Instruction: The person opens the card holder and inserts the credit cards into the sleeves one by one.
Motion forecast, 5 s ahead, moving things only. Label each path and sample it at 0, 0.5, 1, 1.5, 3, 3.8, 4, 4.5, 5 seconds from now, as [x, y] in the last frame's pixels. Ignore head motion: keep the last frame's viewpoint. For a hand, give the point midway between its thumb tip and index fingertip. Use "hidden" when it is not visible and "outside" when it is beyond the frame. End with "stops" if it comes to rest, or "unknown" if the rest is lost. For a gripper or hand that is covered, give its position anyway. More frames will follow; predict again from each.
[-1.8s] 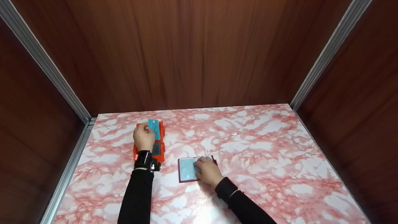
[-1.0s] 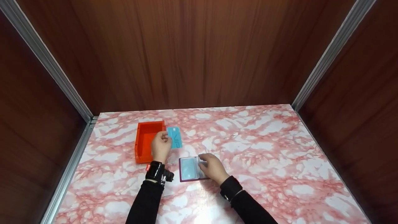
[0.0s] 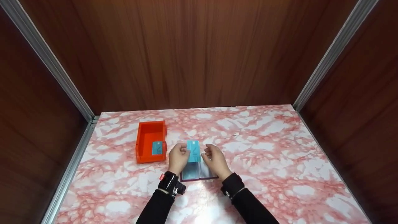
turquoise credit card: [193, 151] [198, 153] [199, 154] [199, 154] [203, 164] stops
left hand: [191, 146] [197, 149] [197, 150] [197, 151] [184, 161] stops
right hand: [207, 148] [205, 148] [206, 148] [207, 149] [209, 158] stops

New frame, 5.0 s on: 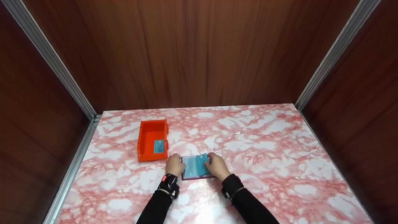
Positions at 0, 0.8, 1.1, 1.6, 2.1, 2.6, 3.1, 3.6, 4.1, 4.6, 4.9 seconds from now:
turquoise credit card: [202, 165] [198, 166] [196, 166] [192, 167] stops
right hand: [209, 158] [205, 159] [204, 160] [201, 162] [200, 164] [201, 165] [210, 156] [213, 157] [213, 158] [211, 159] [208, 160]

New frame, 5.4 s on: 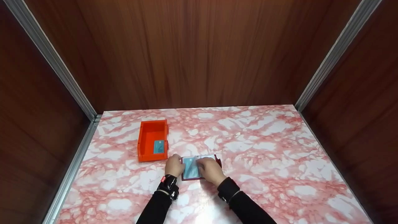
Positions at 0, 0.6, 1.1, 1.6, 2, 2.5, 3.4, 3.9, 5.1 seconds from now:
left hand: [185, 160] [185, 160] [185, 160] [185, 162] [186, 165] [186, 165] [186, 165] [185, 156] [161, 140]
right hand: [201, 162] [199, 162] [198, 161] [198, 161] [198, 161] [201, 158] [211, 161] stops

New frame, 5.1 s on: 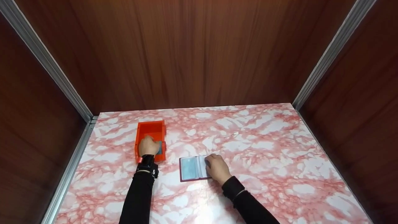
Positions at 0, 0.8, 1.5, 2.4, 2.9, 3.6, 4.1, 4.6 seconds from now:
turquoise credit card: [159, 147] [158, 147] [158, 146] [159, 148] [159, 147] [158, 146] [156, 141] [154, 129]
left hand: [158, 141] [160, 144] [162, 145] [159, 144] [159, 144] [159, 142] [158, 138] [153, 125]

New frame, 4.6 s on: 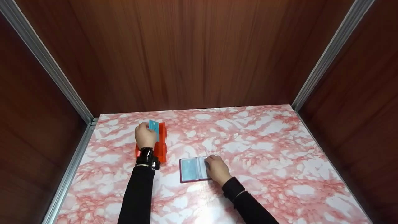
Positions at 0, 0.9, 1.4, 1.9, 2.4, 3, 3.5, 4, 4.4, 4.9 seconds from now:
turquoise credit card: [154, 130] [171, 135] [182, 144] [193, 151] [197, 156] [198, 157] [201, 160] [202, 164] stops
left hand: [153, 126] [168, 130] [178, 139] [189, 145] [194, 151] [194, 153] [188, 155] [185, 161] stops
right hand: [209, 162] [209, 161] [207, 153] [207, 148] [205, 150] [206, 151] [208, 153] [210, 156] stops

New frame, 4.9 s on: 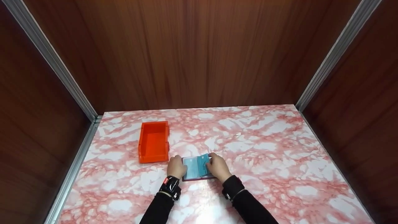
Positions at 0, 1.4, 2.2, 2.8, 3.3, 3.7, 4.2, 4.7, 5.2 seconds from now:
turquoise credit card: [203, 165] [200, 166] [193, 167] stops
right hand: [211, 157] [209, 159] [202, 161] [201, 163] [201, 165] [205, 158] [214, 155] [220, 158] [225, 159]

